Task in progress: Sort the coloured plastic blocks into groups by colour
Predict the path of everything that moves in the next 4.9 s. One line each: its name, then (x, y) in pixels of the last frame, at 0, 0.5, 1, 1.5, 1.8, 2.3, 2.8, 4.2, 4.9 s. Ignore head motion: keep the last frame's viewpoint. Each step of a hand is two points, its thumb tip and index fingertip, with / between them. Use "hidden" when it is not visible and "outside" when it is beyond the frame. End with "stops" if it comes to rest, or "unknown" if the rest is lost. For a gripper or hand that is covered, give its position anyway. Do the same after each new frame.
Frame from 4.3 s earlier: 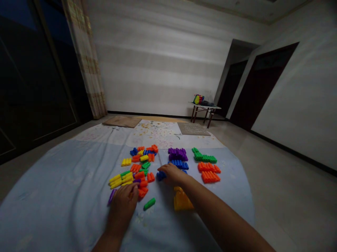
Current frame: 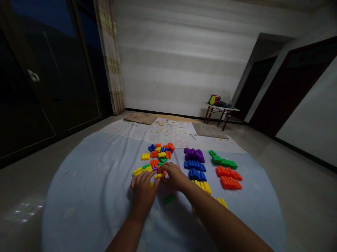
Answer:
small yellow block: (159, 176) (159, 175) (159, 174) (207, 172) (214, 182) (217, 198) (215, 199) (221, 202) (221, 202)
small yellow block: (149, 186) (149, 186) (149, 186) (149, 186) (149, 186) (149, 186) (149, 186) (149, 190) (188, 173)
left hand: (158, 180)/(156, 173) (146, 172)/(145, 170) (155, 174)/(152, 171) (148, 173)/(151, 173) (147, 173)/(150, 174) (147, 174)/(150, 174) (147, 174)/(150, 174) (135, 174)/(138, 171) (141, 173)/(145, 171)
right hand: (162, 179)/(159, 175) (167, 180)/(163, 173) (159, 180)/(159, 169) (207, 176)/(207, 169) (214, 184)/(213, 175) (215, 202)/(213, 189) (214, 206)/(210, 195) (157, 190)/(148, 189) (189, 179)/(187, 173)

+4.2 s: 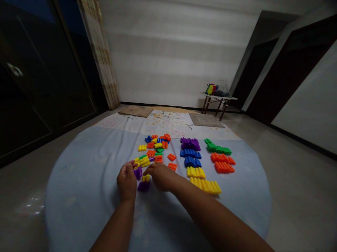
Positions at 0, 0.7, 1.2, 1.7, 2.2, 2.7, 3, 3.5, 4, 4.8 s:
small yellow block: (146, 178) (183, 161) (213, 181) (217, 186) (217, 186) hidden hidden hidden hidden hidden
orange ridged block: (172, 167) (172, 167) (172, 167) (172, 167) (172, 167) (172, 167) (172, 167) (172, 167) (172, 167) (171, 158)
left hand: (131, 164)/(134, 162) (137, 163)/(141, 162) (138, 164)/(141, 162) unknown
right hand: (153, 178)/(144, 177) (183, 166)/(182, 161) (214, 184)/(212, 177) (218, 184)/(217, 177) (219, 179)/(221, 184) (217, 180)/(218, 191) (217, 180)/(217, 190) (216, 179)/(217, 189) (209, 164)/(206, 166) (176, 158)/(173, 156)

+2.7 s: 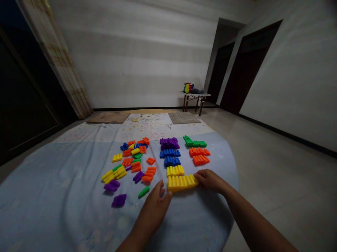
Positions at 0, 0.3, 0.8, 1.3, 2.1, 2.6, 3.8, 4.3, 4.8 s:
orange ridged block: (151, 172) (151, 172) (151, 172) (151, 172) (150, 162) (149, 158) (209, 146) (206, 150) hidden
left hand: (170, 190)/(165, 181) (173, 191)/(173, 185) (173, 190)/(172, 184) (122, 167)/(124, 164) (101, 176)/(104, 172) (102, 177)/(105, 176) unknown
right hand: (194, 175)/(197, 184) (194, 175)/(196, 184) (193, 174)/(196, 183) (185, 161)/(184, 164) (154, 162)/(152, 160) (150, 151)/(149, 150) (211, 150)/(206, 141) (206, 152)/(202, 145) (182, 146)/(177, 141)

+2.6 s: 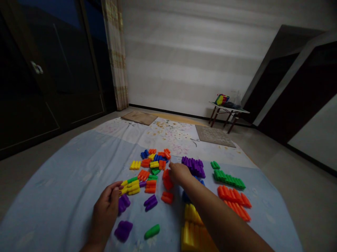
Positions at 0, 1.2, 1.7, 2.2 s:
orange ridged block: (167, 178) (253, 194) (245, 195) hidden
right hand: (171, 170)/(170, 167) (258, 202)/(249, 184) (246, 200)/(240, 185) (214, 182)/(207, 171)

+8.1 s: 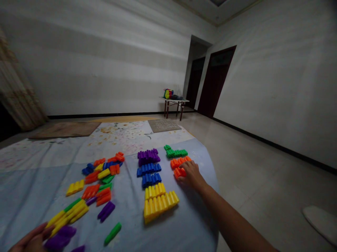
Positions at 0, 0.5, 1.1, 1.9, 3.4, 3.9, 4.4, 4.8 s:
orange ridged block: (104, 197) (104, 197) (104, 197) (101, 203) (179, 156) (187, 157) (185, 162) (185, 162)
right hand: (179, 178)/(180, 168) (195, 172)/(188, 167) (190, 165)/(185, 160) (108, 200)/(108, 193) (179, 161)/(175, 152) (188, 159)/(185, 153) (181, 155)/(178, 150) (113, 192)/(106, 189)

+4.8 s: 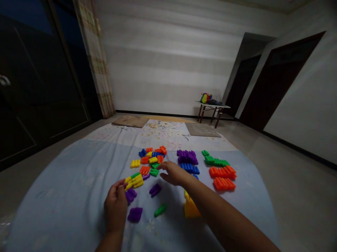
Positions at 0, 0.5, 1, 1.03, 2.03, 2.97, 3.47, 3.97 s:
orange ridged block: (145, 170) (145, 172) (153, 169) (154, 170) (167, 182) (224, 167) (230, 171) (229, 171)
right hand: (162, 175)/(156, 170) (149, 177)/(141, 173) (155, 169)/(153, 165) (157, 169)/(154, 164) (171, 181)/(166, 173) (222, 172)/(216, 161) (235, 182)/(224, 172) (233, 182)/(222, 171)

